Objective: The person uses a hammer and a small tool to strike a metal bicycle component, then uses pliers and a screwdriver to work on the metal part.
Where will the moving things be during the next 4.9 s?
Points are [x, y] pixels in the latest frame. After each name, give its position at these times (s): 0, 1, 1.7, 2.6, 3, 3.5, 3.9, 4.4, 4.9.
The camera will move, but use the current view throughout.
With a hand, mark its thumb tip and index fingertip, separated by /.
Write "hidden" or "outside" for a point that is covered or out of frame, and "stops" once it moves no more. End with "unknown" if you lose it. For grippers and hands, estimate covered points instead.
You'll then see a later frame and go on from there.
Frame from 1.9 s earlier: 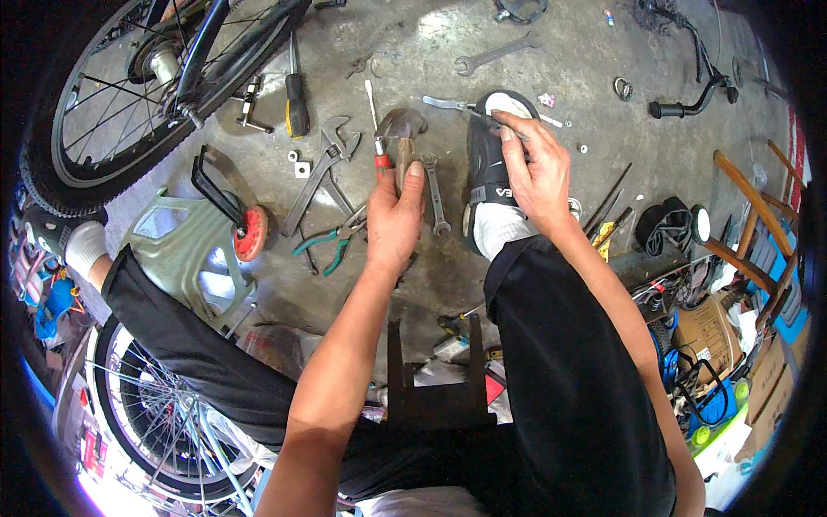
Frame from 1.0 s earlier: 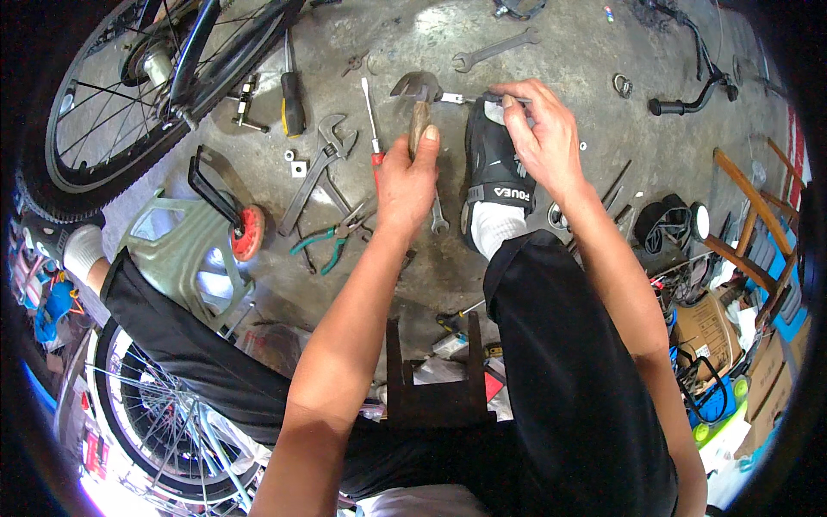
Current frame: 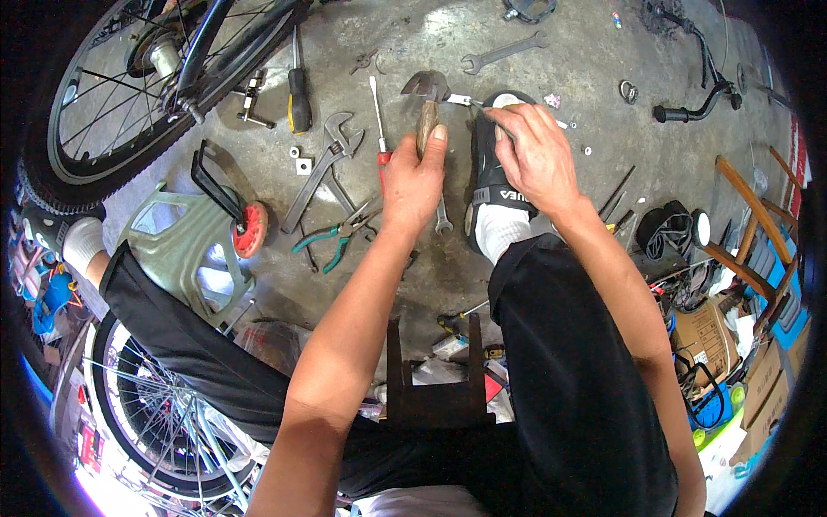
claw hammer with wooden handle: [426, 106] [545, 179] [518, 164] [584, 149] [545, 144] [633, 185] [582, 165] [557, 185] [547, 168]
thin metal punch tool: [491, 111] [495, 113] [490, 108] [503, 99] [492, 101] [499, 100] [479, 103] [495, 99] [489, 96]
left hand: [438, 132]/[432, 156] [529, 214]/[494, 188] [508, 205]/[461, 197] [571, 209]/[510, 188] [542, 189]/[489, 185] [602, 243]/[546, 209] [569, 220]/[506, 203] [549, 229]/[497, 211] [539, 213]/[488, 202]
right hand: [503, 136]/[494, 111] [497, 123]/[488, 102] [489, 118]/[481, 97] [498, 103]/[495, 87] [485, 105]/[479, 90] [497, 105]/[491, 89] [476, 106]/[470, 94] [494, 105]/[488, 89] [491, 107]/[483, 88]

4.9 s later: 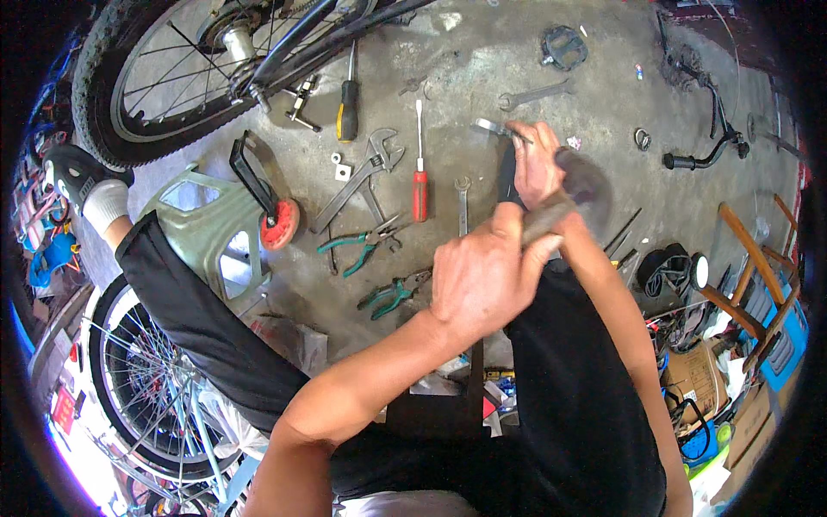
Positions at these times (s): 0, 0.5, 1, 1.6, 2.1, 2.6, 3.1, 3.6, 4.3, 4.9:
claw hammer with wooden handle: [563, 203] [478, 178] [411, 208] [376, 203] [380, 198] [389, 189] [405, 189] [545, 159] [661, 245] [627, 237]
thin metal punch tool: [517, 134] [489, 126] [504, 138] [528, 112] [532, 134] [532, 132] [522, 134] [515, 130] [538, 137] [507, 147]
left hand: [553, 241]/[510, 228] [480, 205]/[450, 201] [413, 228]/[394, 233] [375, 225]/[359, 235] [379, 218]/[360, 232] [385, 210]/[365, 223] [402, 216]/[380, 227] [543, 194]/[507, 196] [626, 280]/[605, 228] [604, 285]/[572, 253]
right hand: [517, 144]/[513, 126] [504, 151]/[495, 125] [528, 152]/[524, 142] [527, 123]/[532, 112] [524, 136]/[529, 135] [526, 135]/[531, 130] [517, 136]/[514, 128] [515, 140]/[511, 133] [532, 139]/[527, 130] [500, 153]/[503, 142]

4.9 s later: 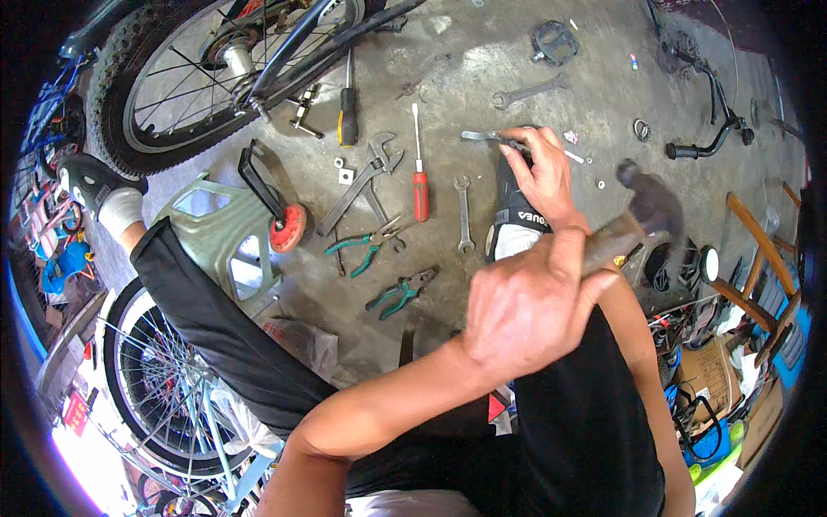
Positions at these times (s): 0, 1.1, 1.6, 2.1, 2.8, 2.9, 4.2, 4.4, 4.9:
claw hammer with wooden handle: [629, 227] [567, 178] [614, 197] [652, 247] [520, 180] [523, 176] [424, 216] [426, 228] [514, 200]
left hand: [606, 276]/[574, 244] [554, 220]/[518, 216] [590, 250]/[556, 210] [606, 290]/[587, 236] [517, 225]/[487, 206] [514, 220]/[485, 205] [411, 249]/[400, 246] [416, 259]/[404, 255] [505, 249]/[472, 226]

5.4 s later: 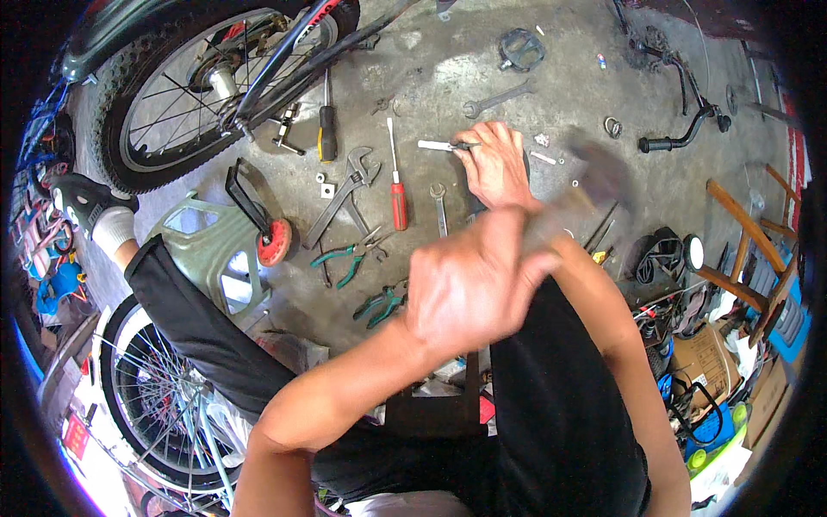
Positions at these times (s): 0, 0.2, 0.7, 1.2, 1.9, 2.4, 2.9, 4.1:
claw hammer with wooden handle: [579, 198] [511, 182] [469, 178] [442, 166] [376, 229] [408, 274] [395, 273] [402, 282]
thin metal punch tool: [465, 145] [472, 145] [457, 152] [457, 151] [456, 149] [448, 123] [446, 123] [460, 127]
left hand: [548, 260]/[518, 214] [493, 228]/[463, 209] [474, 223]/[441, 202] [450, 206]/[422, 197] [381, 260]/[370, 275] [403, 298]/[390, 315] [390, 296]/[374, 311] [355, 276]/[335, 264]
right hand: [463, 152]/[463, 141] [464, 156]/[462, 146] [462, 159]/[459, 147] [459, 165]/[457, 151] [453, 159]/[457, 146] [442, 107]/[456, 108] [441, 105]/[456, 103] [470, 133]/[477, 118]

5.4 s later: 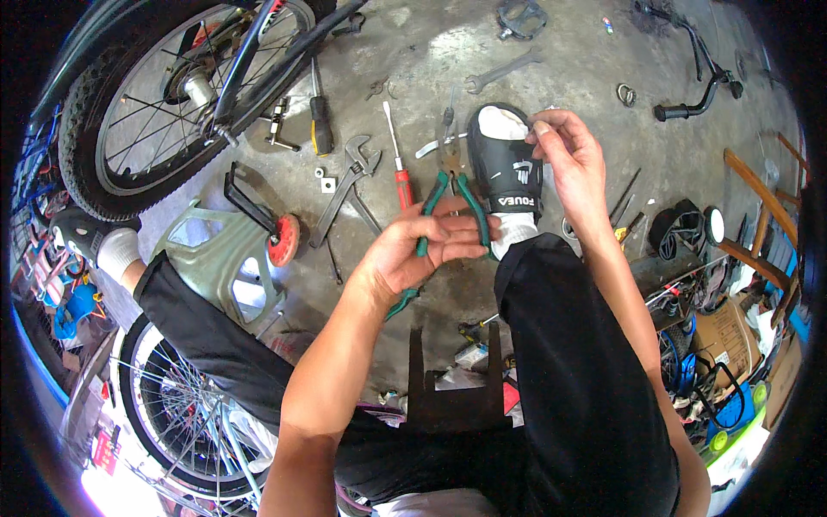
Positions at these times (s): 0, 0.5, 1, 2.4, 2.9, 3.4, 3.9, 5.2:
thin metal punch tool: [532, 134] [526, 127] [510, 122] [499, 125] [497, 132] [480, 131] [467, 133] [411, 102]
green-handled needle-nose pliers: [452, 181] [458, 156] [455, 155] [465, 155] [472, 161] [464, 159] [448, 159] [420, 171]
left hand: [444, 236]/[482, 206] [443, 206]/[478, 187] [451, 196]/[481, 185] [476, 184]/[471, 203] [471, 187]/[456, 205] [458, 182]/[443, 200] [465, 184]/[455, 203] [415, 168]/[449, 194]
right hand: [538, 126]/[530, 121] [533, 129]/[524, 124] [520, 127]/[513, 124] [464, 162]/[486, 175] [510, 130]/[526, 127] [491, 139]/[510, 136] [476, 134]/[500, 143] [420, 102]/[444, 103]

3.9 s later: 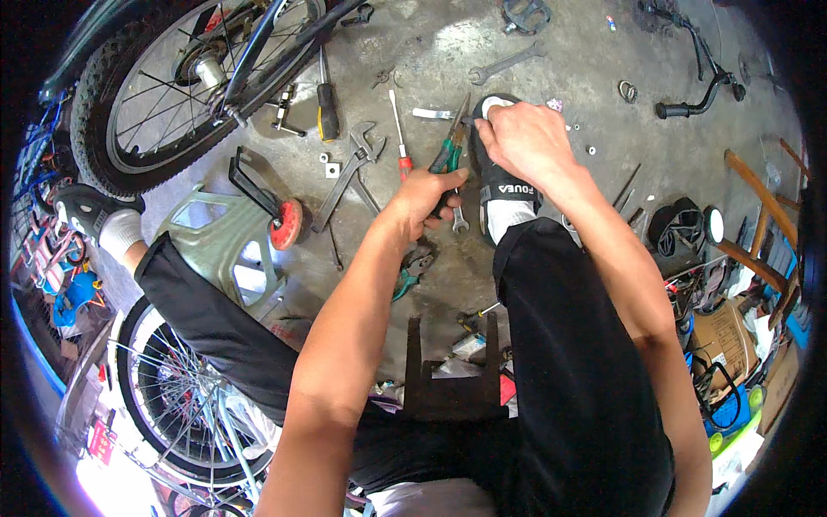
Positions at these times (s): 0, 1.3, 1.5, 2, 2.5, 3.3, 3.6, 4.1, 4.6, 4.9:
thin metal punch tool: [470, 121] [416, 89] [479, 82] [481, 123] [483, 129] [489, 130] [483, 131] hidden hidden hidden
green-handled needle-nose pliers: [451, 142] [432, 150] [432, 149] [426, 153] [448, 150] [457, 151] [455, 150] [449, 158] [424, 191] [390, 182]
left hand: [467, 173]/[457, 190] [418, 155]/[451, 181] [408, 157]/[449, 181] [403, 166]/[443, 176] [457, 172]/[455, 185] [465, 169]/[467, 182] [463, 168]/[468, 180] [448, 168]/[474, 182] [406, 198]/[454, 204] [382, 191]/[423, 187]
right hand: [479, 122]/[502, 132] [425, 89]/[448, 92] [477, 88]/[500, 98] [481, 118]/[499, 130] [504, 139]/[494, 120] [489, 137]/[482, 128] [483, 137]/[476, 128] [555, 146]/[558, 125] [451, 280]/[473, 241] [471, 291]/[492, 251]

